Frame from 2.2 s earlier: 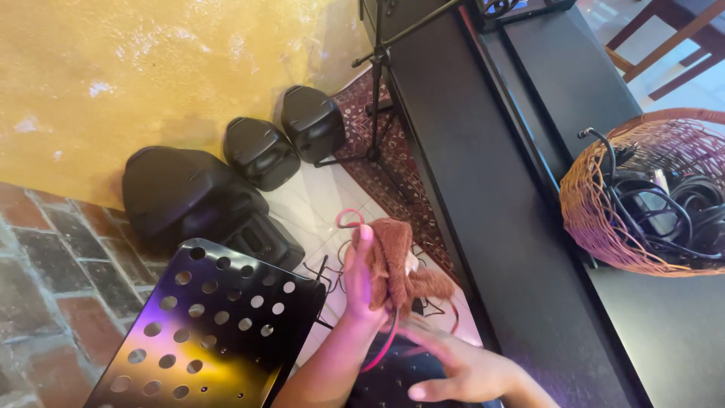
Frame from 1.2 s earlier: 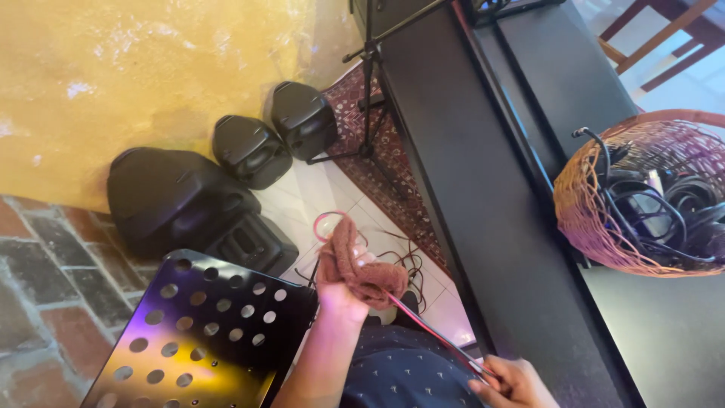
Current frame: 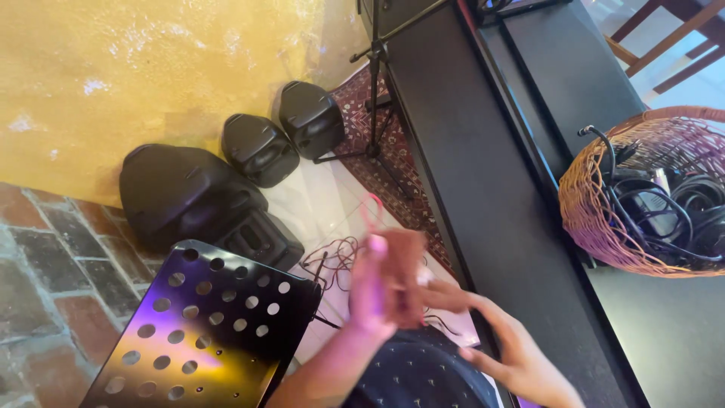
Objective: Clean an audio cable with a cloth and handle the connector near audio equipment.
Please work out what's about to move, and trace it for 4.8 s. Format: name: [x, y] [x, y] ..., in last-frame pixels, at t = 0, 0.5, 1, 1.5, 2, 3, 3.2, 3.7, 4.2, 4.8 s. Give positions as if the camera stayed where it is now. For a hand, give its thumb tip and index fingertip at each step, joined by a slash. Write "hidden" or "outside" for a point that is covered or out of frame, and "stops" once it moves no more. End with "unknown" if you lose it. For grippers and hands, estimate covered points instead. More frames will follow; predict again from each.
brown cleaning cloth: [403, 275] [408, 273] [342, 231] [335, 229] [409, 262] [363, 233] [360, 231] [325, 217] [330, 217] [451, 282]
red and black audio cable: [372, 221] [374, 219] [396, 281] [392, 290] [407, 288] [410, 293] [412, 294] [394, 291] [386, 263] [419, 239]
left hand: [366, 242]/[400, 243] [366, 230]/[399, 235] [309, 199]/[345, 202] [308, 194]/[340, 189] [378, 229]/[398, 228] [331, 201]/[355, 200] [324, 198]/[358, 194] [287, 183]/[311, 182] [290, 181]/[319, 179] [435, 255]/[448, 255]
right hand: [455, 352]/[449, 304] [407, 339]/[414, 296] [454, 349]/[464, 361] [486, 374]/[475, 379] [421, 342]/[409, 322] [487, 368]/[496, 386] [494, 374]/[504, 393] [500, 376]/[512, 403] [497, 390]/[489, 394] [441, 315]/[455, 272]

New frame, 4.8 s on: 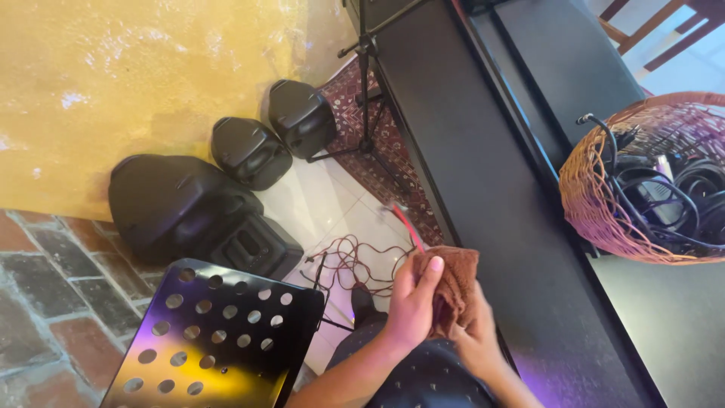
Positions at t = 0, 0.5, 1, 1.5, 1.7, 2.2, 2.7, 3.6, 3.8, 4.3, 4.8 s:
brown cleaning cloth: [452, 286] [414, 282] [448, 281] [409, 288] [398, 279] [420, 287] [416, 292] [395, 312] [400, 324] [406, 338] [404, 320]
red and black audio cable: [417, 240] [374, 229] [408, 229] [433, 264] [420, 280] [440, 320] [416, 298] [436, 298] [431, 308] stops
left hand: [434, 258]/[448, 256] [384, 249]/[405, 250] [443, 274]/[435, 270] [398, 274]/[408, 261] [363, 278]/[385, 290] [404, 280]/[406, 262] [404, 298]/[390, 256] [383, 290]/[391, 275] [409, 317]/[415, 288] [411, 318]/[420, 294] [419, 316]/[414, 299]
right hand: [443, 316]/[455, 271] [461, 336]/[470, 347] [453, 340]/[445, 332] [470, 298]/[453, 292] [454, 306]/[443, 307] [427, 317]/[416, 309] [433, 329]/[426, 323] [459, 307]/[436, 304] [446, 314]/[433, 310] [431, 324]/[430, 304] [423, 324]/[429, 299]

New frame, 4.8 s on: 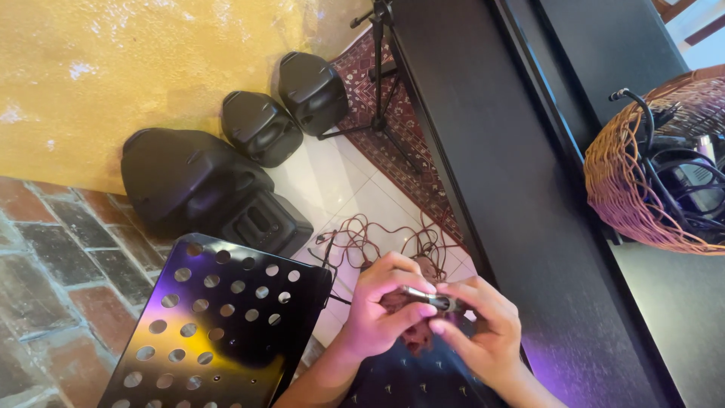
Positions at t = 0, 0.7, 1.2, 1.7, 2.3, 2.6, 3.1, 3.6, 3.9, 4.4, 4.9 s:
brown cleaning cloth: [415, 312] [394, 283] [401, 288] [412, 305] [412, 313] [411, 330] [402, 301] [405, 302] [407, 303] [413, 310] [419, 308]
red and black audio cable: [443, 303] [438, 298] [437, 307] [439, 315] [440, 334] stops
left hand: [431, 308]/[426, 290] [430, 300]/[425, 292] [433, 311]/[429, 298] [433, 323]/[436, 299] [436, 336]/[439, 322] [436, 339]/[438, 317] [440, 342]/[439, 312] [430, 338]/[427, 324] [428, 332]/[428, 321] [435, 330]/[435, 320] [439, 339]/[437, 328]
right hand: [434, 316]/[441, 290] [448, 304]/[438, 292] [445, 312]/[435, 298] [441, 322]/[438, 309] [438, 338]/[438, 317] [441, 339]/[436, 318] [446, 337]/[442, 315] [441, 345]/[437, 314] [445, 346]/[445, 322] [449, 332]/[448, 331] [449, 340]/[461, 342]

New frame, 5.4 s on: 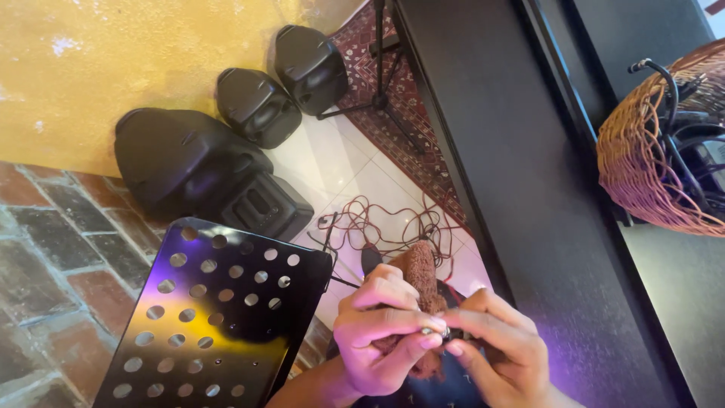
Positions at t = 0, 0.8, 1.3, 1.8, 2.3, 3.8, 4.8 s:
brown cleaning cloth: [420, 295] [416, 289] [417, 289] [420, 291] [411, 311] [330, 306] [379, 309]
red and black audio cable: [447, 332] [448, 338] [455, 335] [455, 350] [453, 292] [350, 250] [459, 233]
left hand: [436, 337]/[434, 321] [449, 349]/[444, 333] [451, 347]/[448, 331] [464, 359]/[457, 347] [426, 304]/[426, 270] [301, 245]/[344, 226] [399, 264]/[397, 260]
right hand: [449, 343]/[445, 318] [452, 341]/[448, 324] [466, 340]/[457, 326] [460, 351]/[445, 356] [463, 308]/[444, 294] [393, 277]/[391, 275] [563, 190]/[550, 196]

